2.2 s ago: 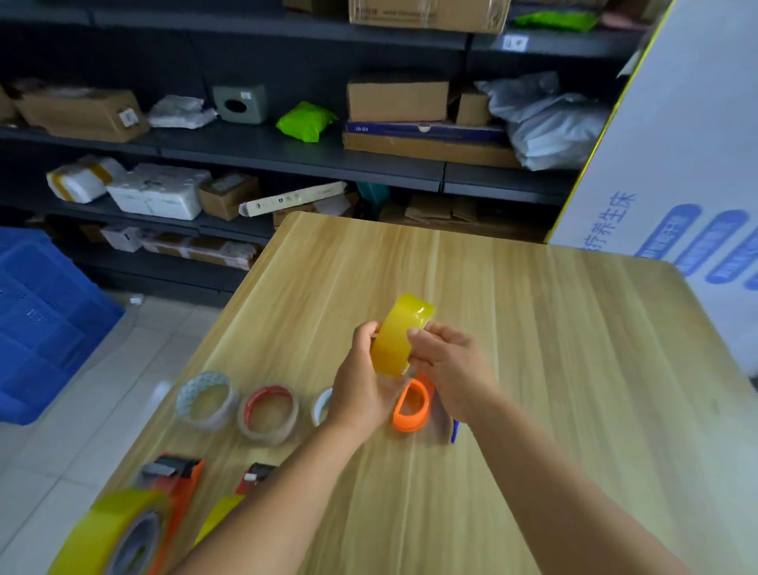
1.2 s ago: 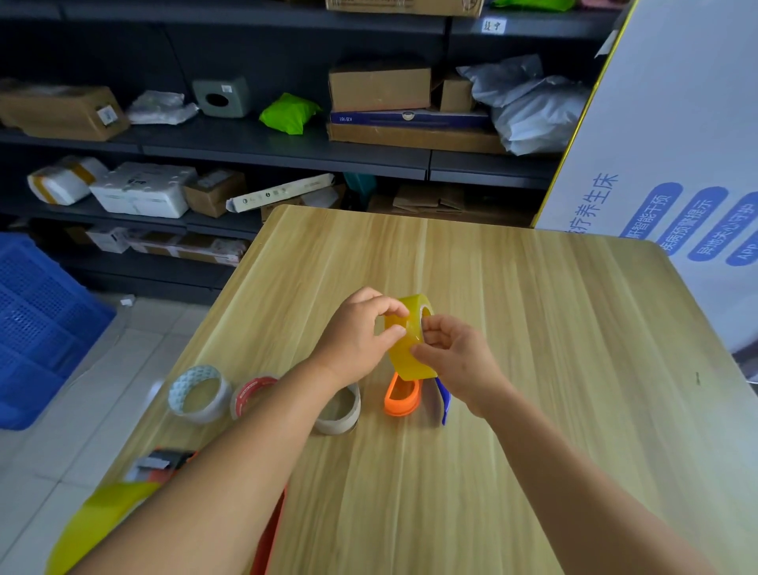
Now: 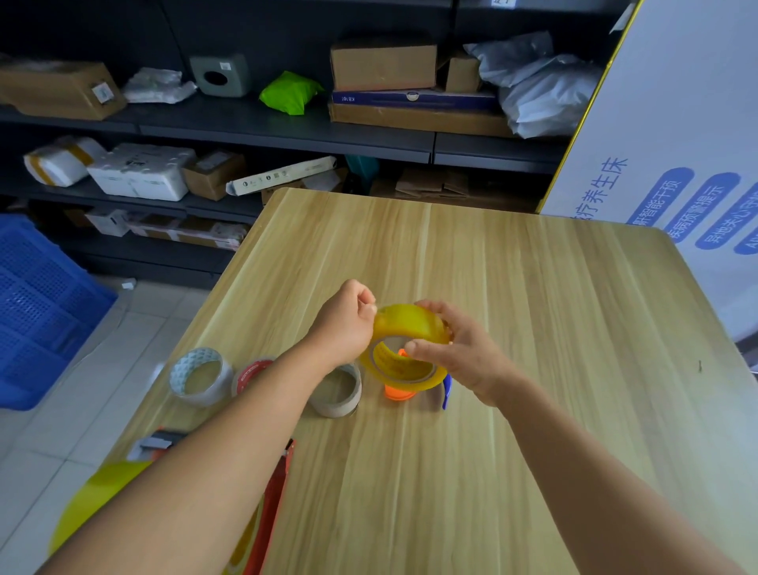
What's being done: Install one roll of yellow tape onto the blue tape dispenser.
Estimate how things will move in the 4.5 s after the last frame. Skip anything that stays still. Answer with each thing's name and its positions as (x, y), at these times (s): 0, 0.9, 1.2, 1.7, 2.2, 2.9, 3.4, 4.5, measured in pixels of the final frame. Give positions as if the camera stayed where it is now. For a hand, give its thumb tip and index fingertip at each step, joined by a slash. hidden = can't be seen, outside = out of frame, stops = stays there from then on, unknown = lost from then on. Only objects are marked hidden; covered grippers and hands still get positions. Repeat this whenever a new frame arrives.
yellow tape roll: (406, 347) (403, 364) (401, 371) (433, 375) (470, 378) (475, 401) (480, 407) (487, 414)
blue and orange tape dispenser: (413, 370) (413, 370) (413, 370) (447, 354) (470, 360) (470, 367) (467, 368) (460, 394)
left hand: (370, 301)/(372, 302) (363, 338)/(380, 338) (366, 353)/(375, 358) (387, 370)/(395, 375) (423, 403)/(433, 387) (463, 380)/(458, 384) (456, 354)/(452, 362) (455, 338)/(445, 347)
right hand: (401, 344)/(410, 310) (413, 336)/(415, 321) (396, 361)/(402, 349) (417, 362)/(433, 364) (442, 400)/(460, 366) (466, 407)/(473, 378) (496, 446)/(478, 400) (460, 422)/(475, 377)

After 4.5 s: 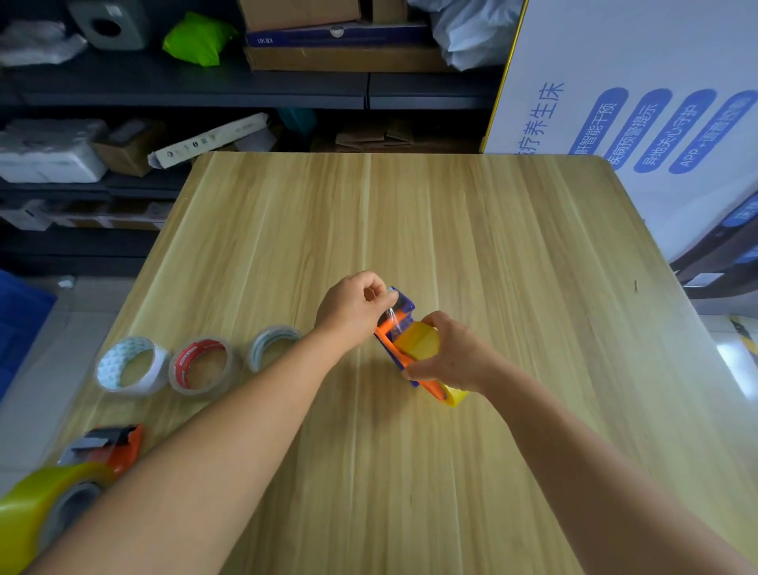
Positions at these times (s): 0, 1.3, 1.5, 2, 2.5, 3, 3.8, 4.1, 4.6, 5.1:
yellow tape roll: (431, 360) (430, 345) (433, 326) (430, 286) (430, 269) (447, 267) (451, 284) (447, 289) (443, 311) (454, 308)
blue and orange tape dispenser: (410, 345) (409, 327) (413, 307) (414, 265) (416, 250) (434, 242) (440, 255) (437, 262) (427, 286) (439, 282)
left hand: (393, 290)/(383, 300) (387, 229)/(374, 246) (400, 210)/(384, 228) (409, 130)/(396, 159) (441, 83)/(436, 117) (398, 32)/(397, 69) (377, 100)/(384, 139) (452, 198)/(391, 114) (448, 103)/(441, 112) (422, 124)/(421, 165)
right hand: (404, 372)/(418, 327) (393, 343)/(423, 302) (406, 321)/(433, 302) (420, 285)/(445, 271) (410, 269)/(442, 249) (444, 274)/(463, 255) (442, 286)/(456, 258) (433, 292)/(455, 265) (429, 311)/(445, 284) (438, 302)/(458, 274)

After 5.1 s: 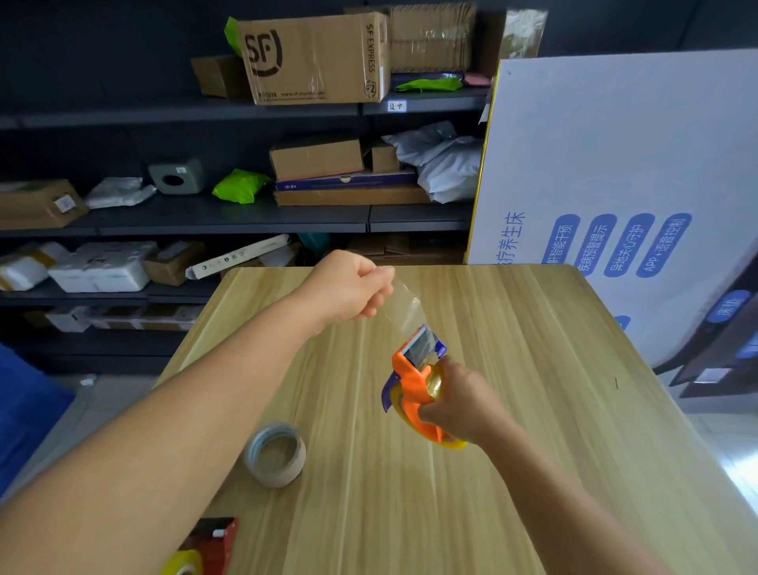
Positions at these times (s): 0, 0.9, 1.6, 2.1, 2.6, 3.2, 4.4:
yellow tape roll: (430, 405) (428, 383) (411, 391) (427, 412) (423, 404) (408, 401) outside
blue and orange tape dispenser: (416, 382) (416, 363) (399, 367) (421, 388) (431, 373) (416, 368) outside
left hand: (388, 264)/(388, 291) (429, 190)/(416, 221) (441, 180)/(437, 217) (372, 189)/(369, 223) (314, 268)/(324, 291) (324, 365)/(332, 377) outside
right hand: (414, 400)/(433, 374) (419, 391)/(437, 369) (389, 377)/(409, 360) (429, 422)/(434, 389) (424, 410)/(426, 376) (415, 404)/(411, 377) outside

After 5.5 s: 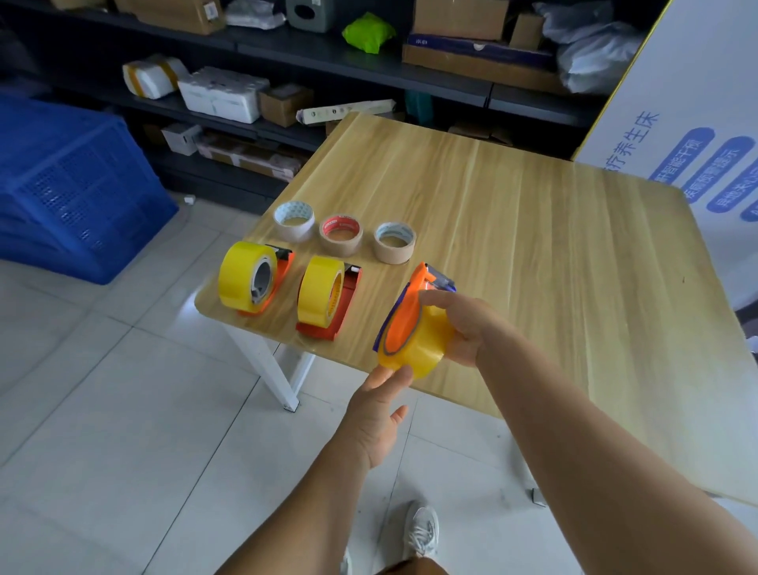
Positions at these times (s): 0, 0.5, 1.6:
yellow tape roll: (416, 336) (399, 333) (397, 326)
blue and orange tape dispenser: (410, 311) (395, 317) (397, 324)
left hand: (411, 367)/(408, 359) (392, 349)/(393, 360) (385, 346)/(391, 368)
right hand: (410, 302)/(416, 303) (395, 315)/(394, 310) (392, 292)/(406, 309)

